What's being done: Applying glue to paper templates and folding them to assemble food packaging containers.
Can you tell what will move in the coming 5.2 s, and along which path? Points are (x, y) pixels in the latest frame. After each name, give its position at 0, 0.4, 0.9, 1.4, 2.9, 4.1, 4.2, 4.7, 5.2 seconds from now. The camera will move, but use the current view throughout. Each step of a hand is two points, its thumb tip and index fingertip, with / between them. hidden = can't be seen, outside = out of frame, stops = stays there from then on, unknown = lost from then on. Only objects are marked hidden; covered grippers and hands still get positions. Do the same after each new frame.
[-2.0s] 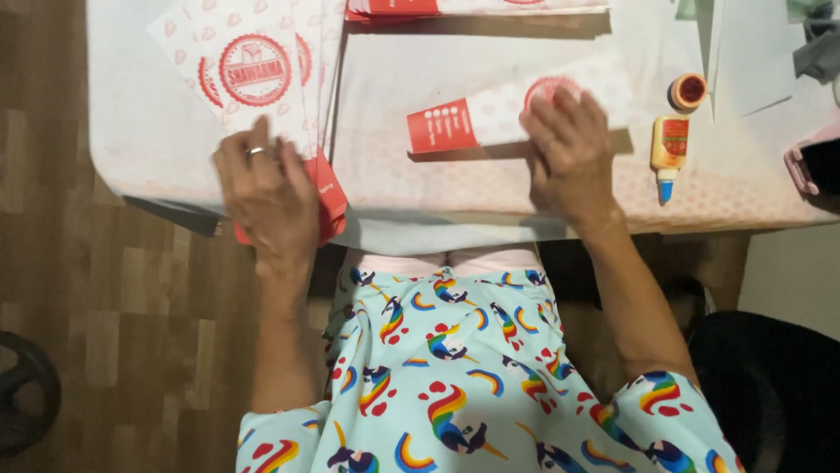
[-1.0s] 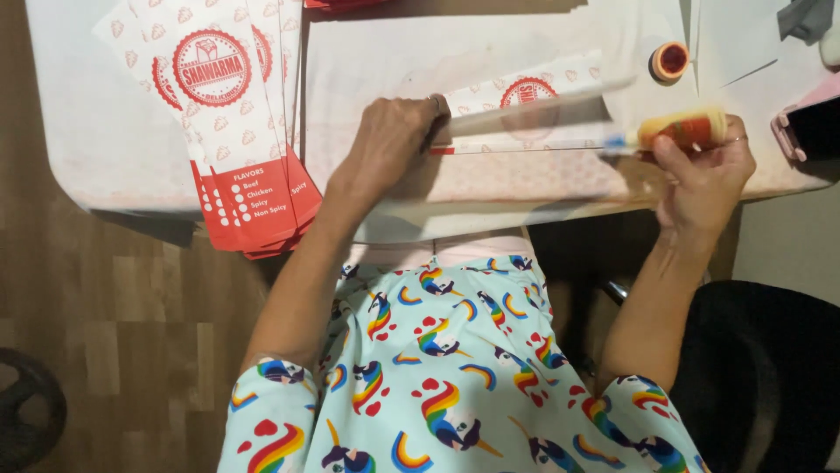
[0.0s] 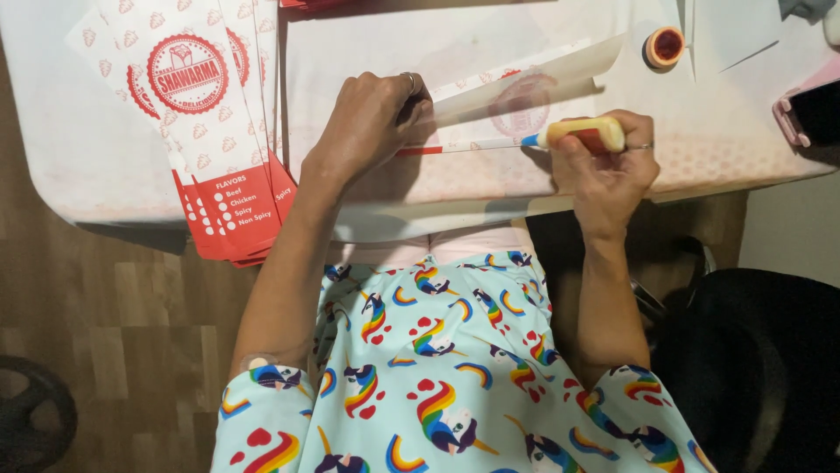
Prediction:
yellow glue bottle with blue tip: (581, 135) (669, 137) (633, 137) (473, 142) (662, 113) stops
red and white shawarma paper template: (496, 109) (497, 109) (494, 109) (485, 101) (486, 110) (480, 111) (480, 108) (486, 108) (457, 50)
red and white shawarma paper template: (202, 112) (202, 112) (202, 112) (202, 112) (202, 112) (202, 112) (202, 112) (202, 112) (411, 115)
left hand: (414, 121)/(411, 117) (413, 107)/(415, 110) (415, 102)/(416, 106) (419, 98)/(415, 105) (432, 143)/(433, 150) (473, 141)/(425, 82) (455, 158)/(386, 96) (471, 205)/(463, 137) (357, 167)/(325, 131)
right hand: (569, 133)/(601, 125) (661, 124)/(692, 131) (623, 125)/(656, 132) (463, 139)/(492, 132) (551, 134)/(551, 137) (509, 139)/(519, 60) (515, 137)/(532, 53) (526, 216)/(561, 129) (582, 3)/outside

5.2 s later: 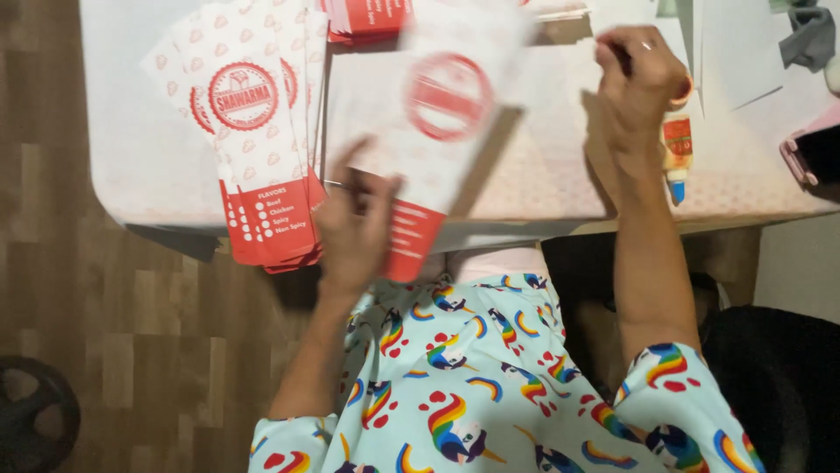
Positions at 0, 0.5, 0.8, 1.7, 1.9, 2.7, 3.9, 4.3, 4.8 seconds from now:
yellow glue bottle with blue tip: (677, 147) (677, 147) (663, 134) (587, 182) (666, 183) (570, 186) (664, 148) (671, 157) (671, 157)
red and white shawarma paper template: (484, 82) (454, 16) (454, 16) hidden hidden hidden hidden hidden hidden
red and white shawarma paper template: (438, 138) (494, 94) (505, 165) (516, 156) (515, 154) (514, 147) (506, 159) stops
left hand: (390, 181)/(364, 147) (311, 147)/(291, 129) (470, 187)/(451, 176) (457, 149)/(458, 145) (466, 142)/(450, 145) (456, 137)/(447, 144) (443, 198)/(453, 183) (440, 189)/(439, 196) (447, 197)/(443, 199)
right hand: (600, 45)/(600, 41) (512, 116)/(496, 97) (642, 148)/(669, 121) (579, 180)/(607, 169) (659, 174)/(684, 176) (570, 183)/(590, 177) (660, 141)/(668, 130) (570, 179)/(573, 181) (566, 179)/(569, 186)

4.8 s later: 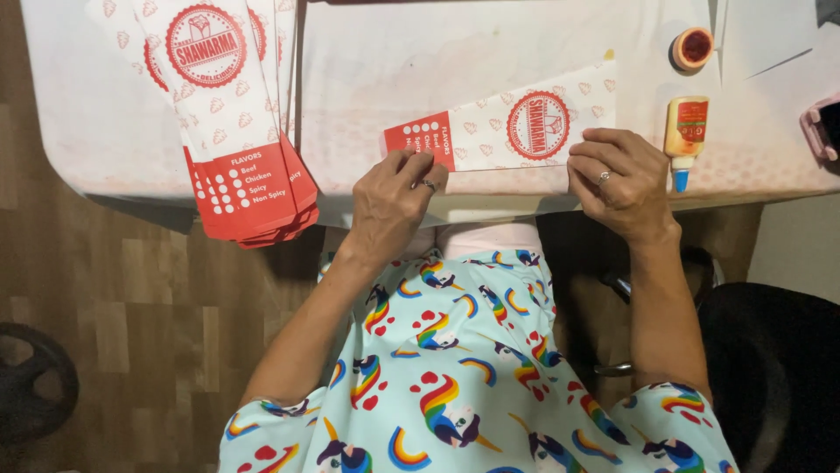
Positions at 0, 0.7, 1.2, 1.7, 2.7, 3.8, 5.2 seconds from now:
yellow glue bottle with blue tip: (685, 134) (685, 134) (685, 134) (685, 134) (685, 134) (621, 114) (511, 121)
red and white shawarma paper template: (501, 131) (498, 133) (497, 133) (498, 134) outside hidden hidden
red and white shawarma paper template: (222, 88) (222, 88) (222, 88) (222, 88) (231, 94) (509, 92) (506, 84)
left hand: (437, 175)/(433, 177) (425, 177)/(459, 167) (517, 155)/(505, 96) (490, 210)/(427, 120) (205, 127)/(157, 103) (448, 88)/(441, 88) (445, 78)/(437, 85)
right hand: (567, 157)/(570, 164) (512, 146)/(516, 91) (511, 161)/(518, 86) (513, 190)/(563, 78) outside (612, 114)/(642, 101) (505, 117)/(525, 109)

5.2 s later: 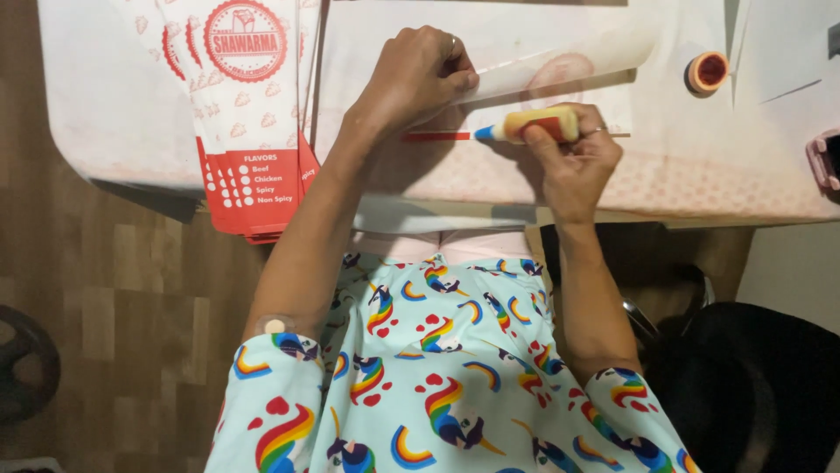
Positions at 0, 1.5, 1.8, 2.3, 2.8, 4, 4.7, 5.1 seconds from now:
yellow glue bottle with blue tip: (534, 126) (705, 146) (705, 146) (705, 146) (705, 146) (705, 146) (700, 144) (675, 122)
red and white shawarma paper template: (528, 89) (516, 97) (519, 93) (514, 95) (516, 96) outside hidden hidden
red and white shawarma paper template: (251, 83) (251, 83) (251, 83) (251, 83) (251, 83) (228, 61) (506, 102) (516, 99)
left hand: (470, 79)/(461, 86) (470, 129)/(463, 140) (473, 137)/(469, 135) (436, 137)/(411, 145) (475, 142)/(411, 77) (237, 116)/(175, 85) (467, 143)/(454, 133) (448, 107)/(448, 105)
right hand: (529, 123)/(550, 116) (594, 121)/(593, 129) (591, 108)/(593, 106) (528, 123)/(545, 41) (534, 131)/(572, 30) outside (687, 138)/(728, 139) (670, 124)/(705, 107)

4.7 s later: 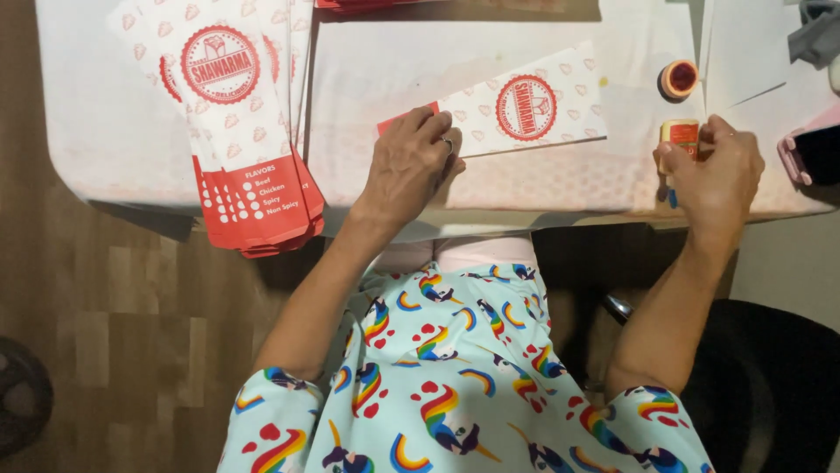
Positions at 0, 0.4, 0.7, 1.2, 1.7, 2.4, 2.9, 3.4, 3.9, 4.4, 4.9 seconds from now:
yellow glue bottle with blue tip: (677, 148) (651, 129) (582, 133) (667, 129) (544, 140) (626, 133) (671, 140) stops
red and white shawarma paper template: (492, 116) (502, 112) (501, 112) (501, 113) (500, 105) (491, 114) (491, 112) (494, 112) (489, 118) outside outside
red and white shawarma paper template: (234, 104) (234, 104) (234, 104) (234, 104) (234, 104) (234, 104) (234, 104) (234, 104) (234, 104) (452, 156) (474, 98)
left hand: (457, 156)/(443, 147) (437, 122)/(437, 121) (443, 112)/(435, 113) (442, 112)/(435, 115) (436, 100)/(431, 111) (453, 157)/(450, 141) (456, 174)/(463, 150) (430, 197)/(382, 143) (487, 214)/(477, 150) (395, 179)/(387, 151) (289, 132)/(287, 101)
right hand: (665, 143)/(703, 143) (647, 131)/(677, 115) (578, 131)/(604, 118) (664, 116)/(691, 117) (542, 134)/(564, 124) (645, 104)/(658, 97) (507, 185)/(512, 118) (567, 174)/(603, 110) (507, 154)/(521, 72) outside (558, 126)/(558, 97)

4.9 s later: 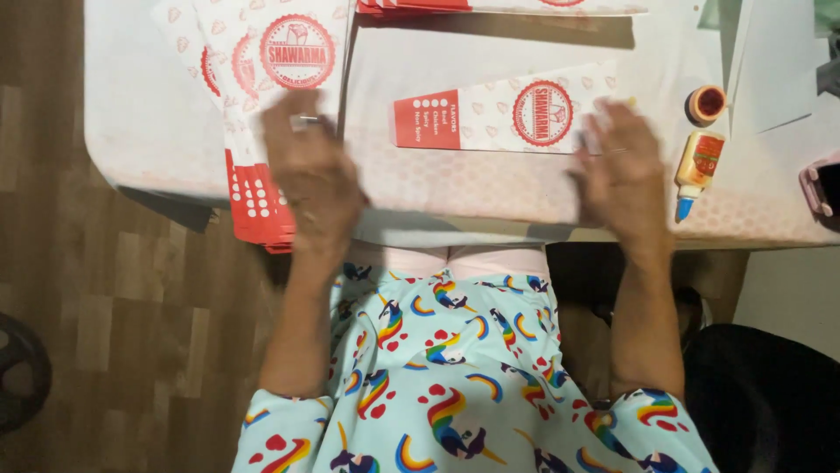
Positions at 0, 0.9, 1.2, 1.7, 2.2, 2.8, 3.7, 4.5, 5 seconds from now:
yellow glue bottle with blue tip: (698, 167) (582, 144) (669, 153) (656, 153) (467, 142) (671, 147) (690, 165) stops
red and white shawarma paper template: (505, 114) (519, 116) (518, 118) (516, 114) (516, 106) (505, 119) (513, 120) (502, 123) (506, 157)
left hand: (327, 137)/(329, 106) (458, 111)/(451, 114) (464, 97)/(456, 104) (461, 95)/(453, 102) (460, 89)/(454, 98) (468, 153)/(464, 139) (455, 199)/(401, 138) (508, 231)/(474, 147) (485, 195)/(500, 155)
right hand: (588, 147)/(591, 118) (571, 143)/(595, 134) (660, 142)/(672, 145) (646, 142)/(669, 151) (458, 143)/(476, 133) (686, 128)/(706, 125) (574, 199)/(615, 140) (587, 190)/(627, 136) (593, 39)/outside

